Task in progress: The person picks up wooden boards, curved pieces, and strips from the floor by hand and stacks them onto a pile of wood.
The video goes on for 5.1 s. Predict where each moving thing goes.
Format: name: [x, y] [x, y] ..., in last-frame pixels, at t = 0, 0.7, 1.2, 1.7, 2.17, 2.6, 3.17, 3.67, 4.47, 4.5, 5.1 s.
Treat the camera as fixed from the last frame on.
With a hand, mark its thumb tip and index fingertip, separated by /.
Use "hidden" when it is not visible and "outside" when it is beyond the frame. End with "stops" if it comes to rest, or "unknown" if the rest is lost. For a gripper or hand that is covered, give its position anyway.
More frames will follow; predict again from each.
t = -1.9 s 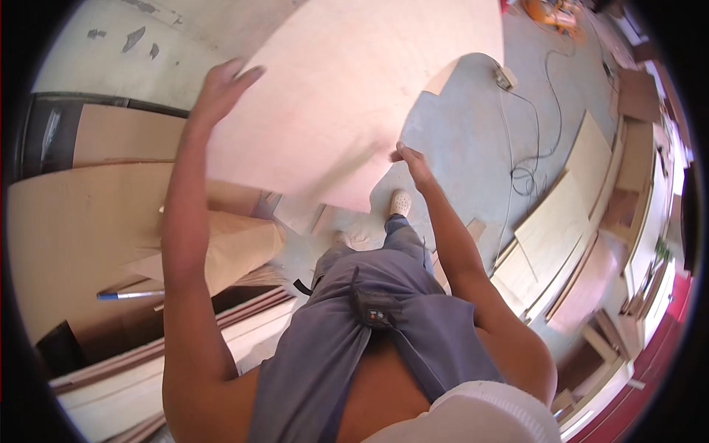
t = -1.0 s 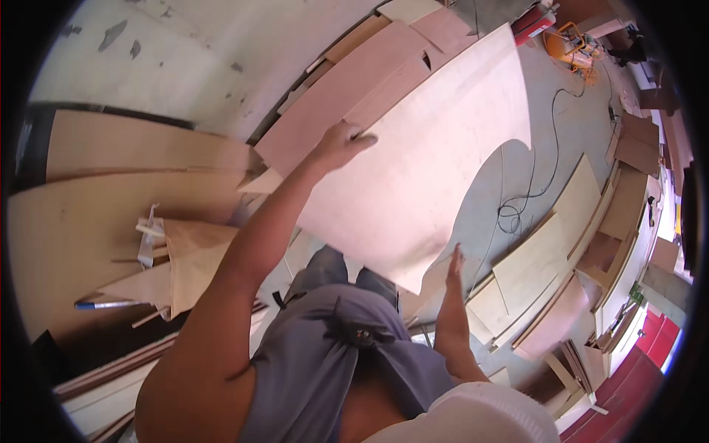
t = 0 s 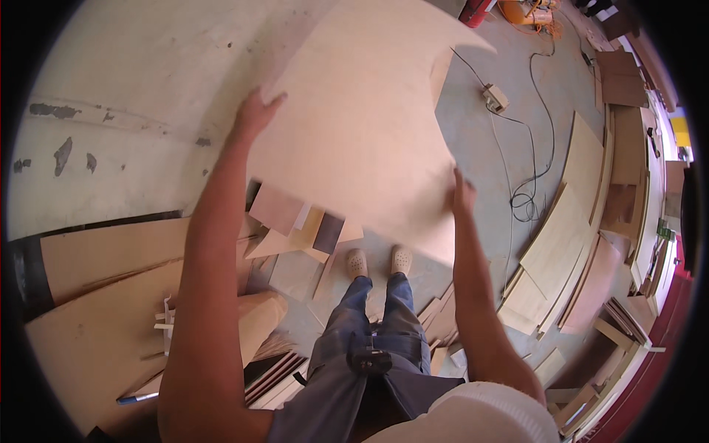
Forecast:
plywood sheet with curved cutout: [360, 116] [376, 57] stops
bunch of flat and ribbed wood strips: hidden hidden hidden hidden [422, 385] [422, 385] [422, 385] [422, 385] [422, 385] [422, 385] [412, 368]
left hand: [293, 90]/[272, 80] [306, 346]/[301, 349] [301, 215]/[299, 214] [326, 296]/[324, 301] [390, 334]/[388, 333] [450, 342]/[451, 338] [507, 345]/[507, 338] [525, 339]/[526, 332] [509, 355]/[508, 354] [511, 352]/[508, 352] [519, 348]/[515, 349]
right hand: [465, 169]/[460, 185] [436, 317]/[446, 327] [469, 258]/[470, 265] [486, 303]/[490, 303] [491, 111]/[484, 105] [447, 166]/[449, 158] [394, 253]/[393, 238] [378, 287]/[376, 271] [464, 294]/[454, 282] [461, 298]/[449, 287] [441, 303]/[423, 302]

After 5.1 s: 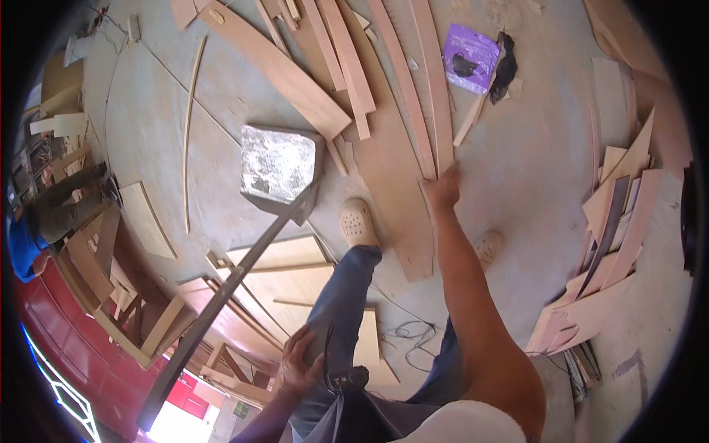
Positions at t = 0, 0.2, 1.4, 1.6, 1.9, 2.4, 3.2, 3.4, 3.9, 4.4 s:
bunch of flat and ribbed wood strips: [421, 72] [416, 69] [399, 63] [424, 59] [529, 22] hidden hidden hidden hidden [646, 371]
left hand: [326, 356]/[312, 335] [321, 353]/[308, 333] [320, 346]/[309, 327] [327, 348]/[315, 330] [337, 346]/[324, 329] [464, 284]/[448, 283] [631, 349]/[639, 332] [647, 335]/[652, 313] [672, 308]/[666, 289] [658, 306]/[655, 293]
right hand: [428, 178]/[459, 161] [425, 173]/[447, 158] [399, 116]/[418, 106] [426, 103]/[443, 92] [528, 91]/[538, 68] [530, 432]/[543, 407] outside outside [613, 425]/[618, 419] [615, 402]/[621, 394]

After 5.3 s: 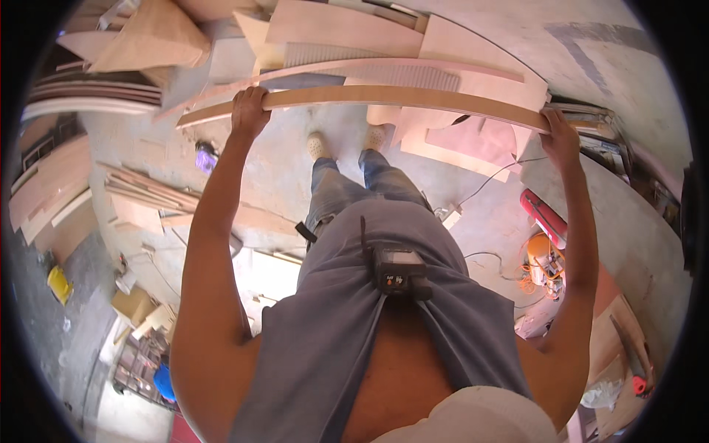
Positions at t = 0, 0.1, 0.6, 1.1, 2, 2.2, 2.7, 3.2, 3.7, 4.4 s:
bunch of flat and ribbed wood strips: [377, 94] [385, 84] [371, 56] [343, 60] [348, 36] [404, 52] outside outside [323, 58] [377, 6]
left hand: [271, 106]/[270, 93] [274, 87]/[273, 79] [341, 104]/[327, 90] [286, 193]/[277, 194] [178, 116]/[172, 101] [159, 116]/[148, 115] outside unknown
right hand: [543, 127]/[541, 113] [549, 118]/[546, 103] [439, 86]/[446, 72] [386, 71]/[388, 63] [466, 79]/[488, 73] [457, 79]/[487, 79] outside outside [406, 76]/[409, 63] [425, 60]/[438, 46]

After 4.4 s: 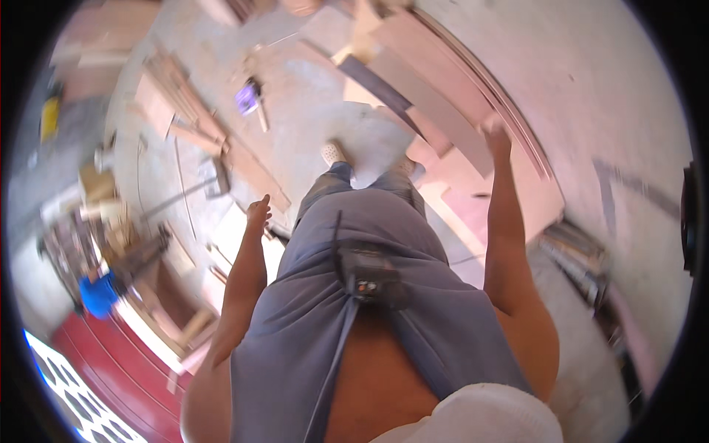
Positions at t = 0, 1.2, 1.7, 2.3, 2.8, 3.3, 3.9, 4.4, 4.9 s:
bunch of long flat wood strips: [188, 94] [188, 94] [188, 94] [188, 94] [195, 105] [175, 102] [133, 132] [122, 155] [158, 147]
left hand: [274, 189]/[274, 197] [233, 196]/[240, 204] [191, 150]/[197, 159] [218, 123]/[212, 135] [223, 121]/[213, 131] [206, 141]/[203, 147] [175, 210]/[171, 217] [172, 273]/[163, 276] [200, 266]/[193, 265]
right hand: [488, 132]/[504, 128] [347, 95]/[355, 92] [228, 27]/[237, 23] [320, 94]/[325, 96] [315, 104]/[320, 108] [298, 94]/[303, 96] [170, 66]/[163, 60] [101, 65]/[94, 64] [106, 53]/[99, 42]

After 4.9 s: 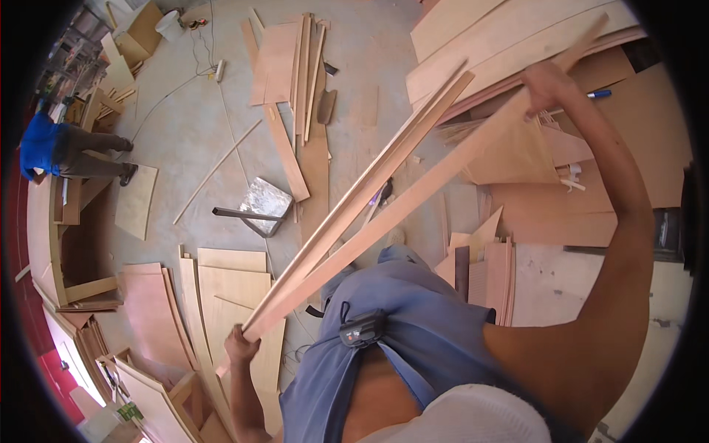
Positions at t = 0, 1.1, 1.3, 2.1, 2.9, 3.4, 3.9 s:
bunch of long flat wood strips: [371, 199] [468, 237] [504, 281] [495, 338] [480, 339] [487, 313] [487, 313]
left hand: [255, 336]/[243, 327] [372, 295]/[368, 284] [438, 314]/[439, 303] [533, 308]/[539, 304] [525, 315]/[530, 314] [493, 315]/[498, 297] [427, 314]/[424, 296]
right hand: [533, 115]/[538, 88] [526, 345]/[526, 349] [536, 388]/[531, 390] [496, 409]/[498, 401] [494, 403]/[503, 392] [446, 400]/[436, 390] [497, 370]/[497, 369]

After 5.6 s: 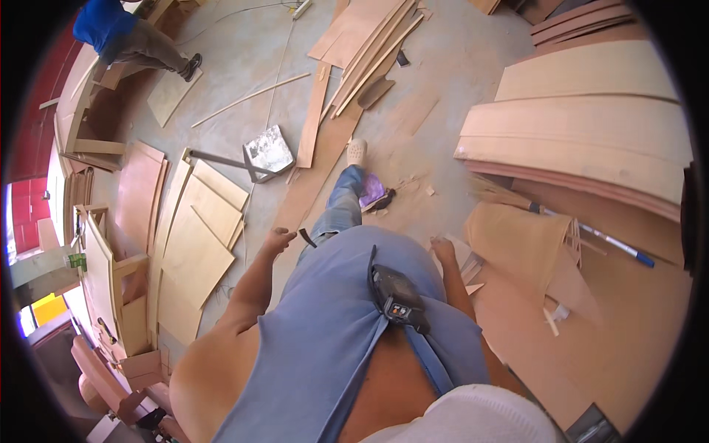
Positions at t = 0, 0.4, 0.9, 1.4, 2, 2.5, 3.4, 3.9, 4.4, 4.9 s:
rectangular thin plywood sheet: [352, 31] [352, 31] [352, 31] [352, 31] [352, 31] [362, 28] [361, 13] [363, 11] [363, 13] [358, 17]
left hand: [295, 231]/[285, 229] [333, 98]/[325, 108] [332, 54]/[322, 62] [386, 75]/[384, 87] [351, 55]/[346, 65] [334, 59]/[330, 75] [307, 44]/[308, 52] [314, 44]/[316, 51] [321, 43]/[323, 51] [323, 44]/[324, 51]
right hand: [432, 238]/[434, 242] [472, 181]/[473, 186] [477, 100]/[482, 106] [456, 1]/[459, 1] [393, 29]/[387, 25] [385, 39]/[378, 33] [384, 40]/[374, 34] [391, 38]/[386, 37] [399, 43]/[386, 39] [389, 37]/[384, 37]

